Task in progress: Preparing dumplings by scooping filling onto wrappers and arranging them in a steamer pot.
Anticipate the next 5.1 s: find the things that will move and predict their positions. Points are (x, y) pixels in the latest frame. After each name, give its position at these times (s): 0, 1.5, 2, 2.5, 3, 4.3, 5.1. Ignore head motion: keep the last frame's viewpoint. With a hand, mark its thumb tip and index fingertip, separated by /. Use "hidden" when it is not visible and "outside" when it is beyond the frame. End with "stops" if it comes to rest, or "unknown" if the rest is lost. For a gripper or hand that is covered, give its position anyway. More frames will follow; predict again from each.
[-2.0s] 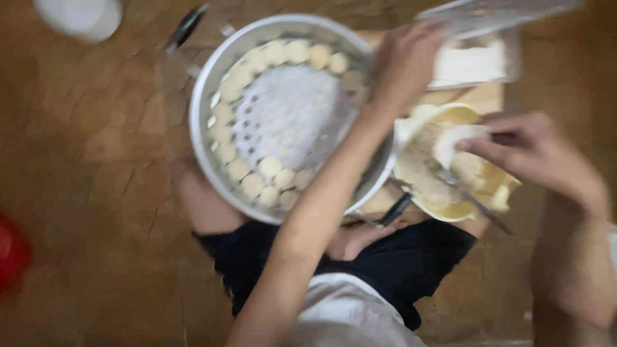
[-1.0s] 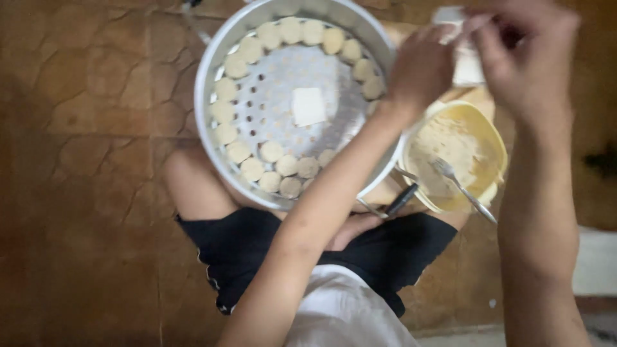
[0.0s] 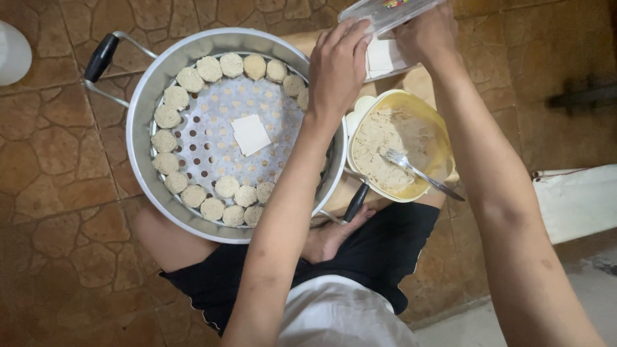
clear plastic lid with colorful sticker: (393, 7) (387, 6) (380, 6) (379, 10) (368, 17) outside (401, 33)
white square dumpling wrapper: hidden hidden (426, 34) hidden hidden (334, 92) (257, 136)
left hand: (365, 41)/(367, 22) (362, 40)/(361, 22) (360, 39)/(361, 19) (360, 39)/(364, 21) (356, 40)/(360, 21) (369, 38)/(369, 20) (368, 67)/(376, 47)
right hand: (401, 25)/(411, 10) (405, 18)/(413, 4) (438, 32)/(438, 31) (408, 28)/(412, 11) (368, 37)/(385, 34) (367, 96)/(358, 96) unknown

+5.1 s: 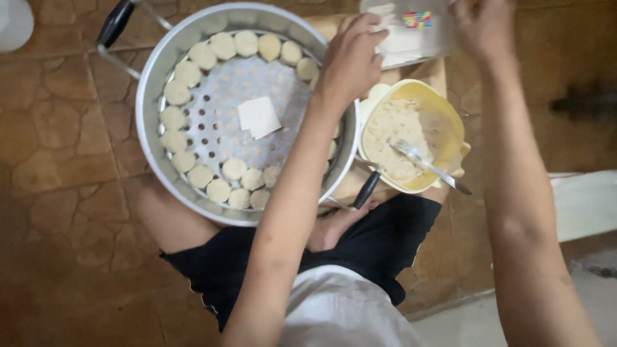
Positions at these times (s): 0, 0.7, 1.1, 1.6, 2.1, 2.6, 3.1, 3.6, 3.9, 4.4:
metal fork: (431, 167) (431, 167) (431, 167) (431, 167) (433, 168) (467, 150) (445, 142) (430, 141) (423, 141) (411, 138)
clear plastic lid with colorful sticker: (413, 23) (403, 33) (408, 51) stops
white square dumpling wrapper: (260, 116) (260, 116) (260, 116) (257, 121) (317, 128) (411, 131) (387, 110) (379, 106) (371, 107) (373, 107)
left hand: (376, 57)/(386, 36) (375, 56)/(375, 39) (248, 107)/(253, 85) (240, 128)/(239, 114) (294, 126)/(300, 127) (375, 118)/(374, 119) (372, 109)/(373, 96) (368, 105)/(368, 96) (366, 108)/(365, 99) (372, 107)/(368, 110)

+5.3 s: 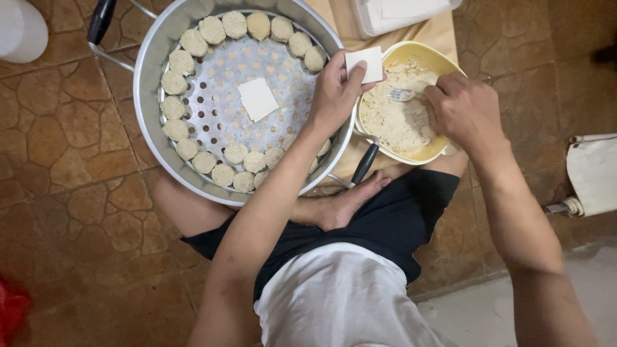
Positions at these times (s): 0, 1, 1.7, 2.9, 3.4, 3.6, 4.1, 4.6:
metal fork: (416, 95) (412, 91) (414, 90) (419, 94) (444, 91) (455, 115) (412, 175) (390, 198)
white square dumpling wrapper: (364, 66) (366, 67) (365, 67) (364, 64) (368, 65) (384, 78) (371, 192) (346, 229)
left hand: (364, 67)/(365, 61) (365, 67)/(366, 65) (366, 69)/(367, 68) (362, 66)/(366, 59) (361, 62)/(368, 70) (373, 73)/(379, 93) (354, 184)/(366, 191) (333, 234)/(351, 223)
right hand: (429, 93)/(434, 91) (424, 87)/(431, 90) (425, 93)/(429, 90) (427, 90)/(432, 94) (457, 102)/(453, 95) (463, 123)/(453, 122) (436, 176)/(418, 178) (418, 204)/(391, 201)

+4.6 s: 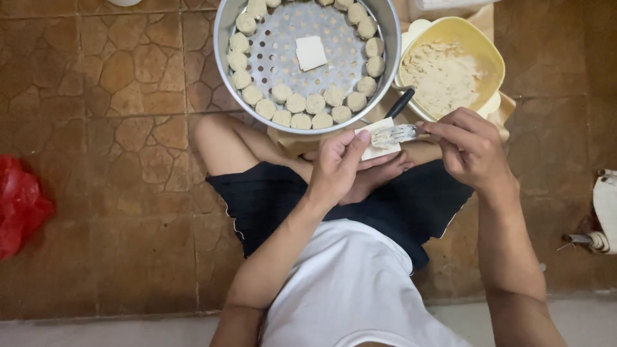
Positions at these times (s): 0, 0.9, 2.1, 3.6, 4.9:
metal fork: (420, 131) (404, 138) (417, 142) (421, 162) (408, 157)
white square dumpling wrapper: (378, 139) (371, 148) (364, 146) (366, 151) (354, 149)
left hand: (366, 138)/(383, 139) (348, 149)/(372, 146) (351, 153)/(363, 150) (355, 159)/(361, 170) (342, 158)/(364, 151)
right hand: (446, 141)/(422, 129) (433, 140)/(415, 131) (459, 134)/(448, 132) (452, 151)/(449, 153) (447, 178)/(423, 158)

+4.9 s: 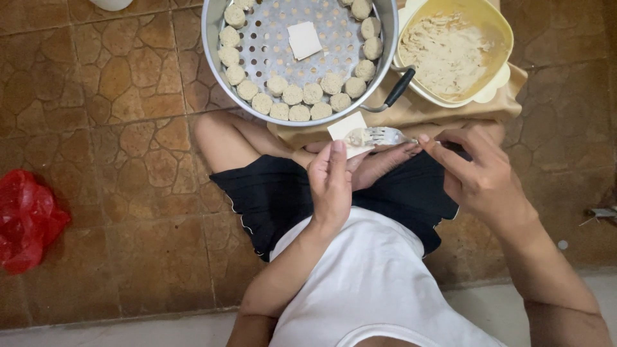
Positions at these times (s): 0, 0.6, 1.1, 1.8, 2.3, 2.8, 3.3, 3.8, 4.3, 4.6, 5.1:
metal fork: (409, 140) (419, 146) (417, 149) (424, 139) (419, 145) (429, 145) (428, 146) (426, 156) (423, 157) (421, 160) (423, 150)
white square dumpling wrapper: (351, 135) (355, 140) (359, 138) (365, 139) (364, 136) (365, 139) (361, 146) (363, 148) (367, 144) (361, 145) (360, 144)
left hand: (338, 145)/(361, 137) (345, 143)/(357, 156) (355, 153)/(362, 135) (359, 149)/(374, 137) (360, 151)/(380, 139) (357, 151)/(376, 152) (357, 144)/(377, 132) (359, 149)/(376, 133) (358, 144)/(371, 153) (354, 147)/(368, 151) (352, 151)/(366, 143)
right hand: (451, 159)/(424, 139) (466, 139)/(441, 138) (453, 148)/(440, 140) (463, 145)/(446, 137) (454, 158)/(437, 146) (463, 150)/(446, 141) (464, 150)/(445, 141) (475, 152)/(452, 146) (466, 161)/(447, 151) (457, 171)/(445, 155) (456, 160)/(446, 148)

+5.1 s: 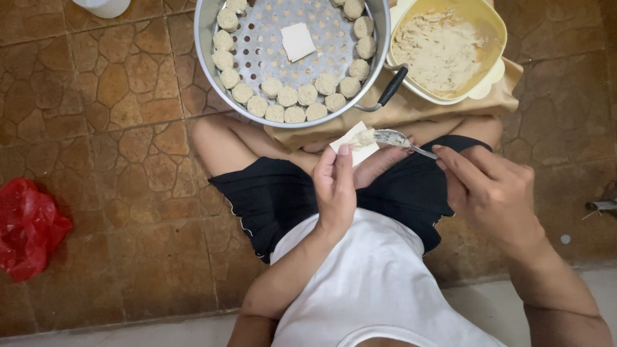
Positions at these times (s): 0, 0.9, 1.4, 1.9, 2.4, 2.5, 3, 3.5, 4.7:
left hand: (346, 152)/(360, 143) (350, 146)/(365, 132) (343, 150)/(356, 137) (348, 149)/(362, 156) (348, 154)/(364, 145) (348, 158)/(364, 156) (349, 144)/(371, 131) (341, 144)/(358, 124) (342, 144)/(359, 131)
right hand: (451, 157)/(439, 145) (444, 158)/(434, 139) (444, 159)/(436, 141) (459, 162)/(439, 149) (454, 154)/(442, 137) (458, 152)/(448, 136) (458, 155)/(441, 140) (440, 159)/(431, 145) (454, 147)/(448, 137)

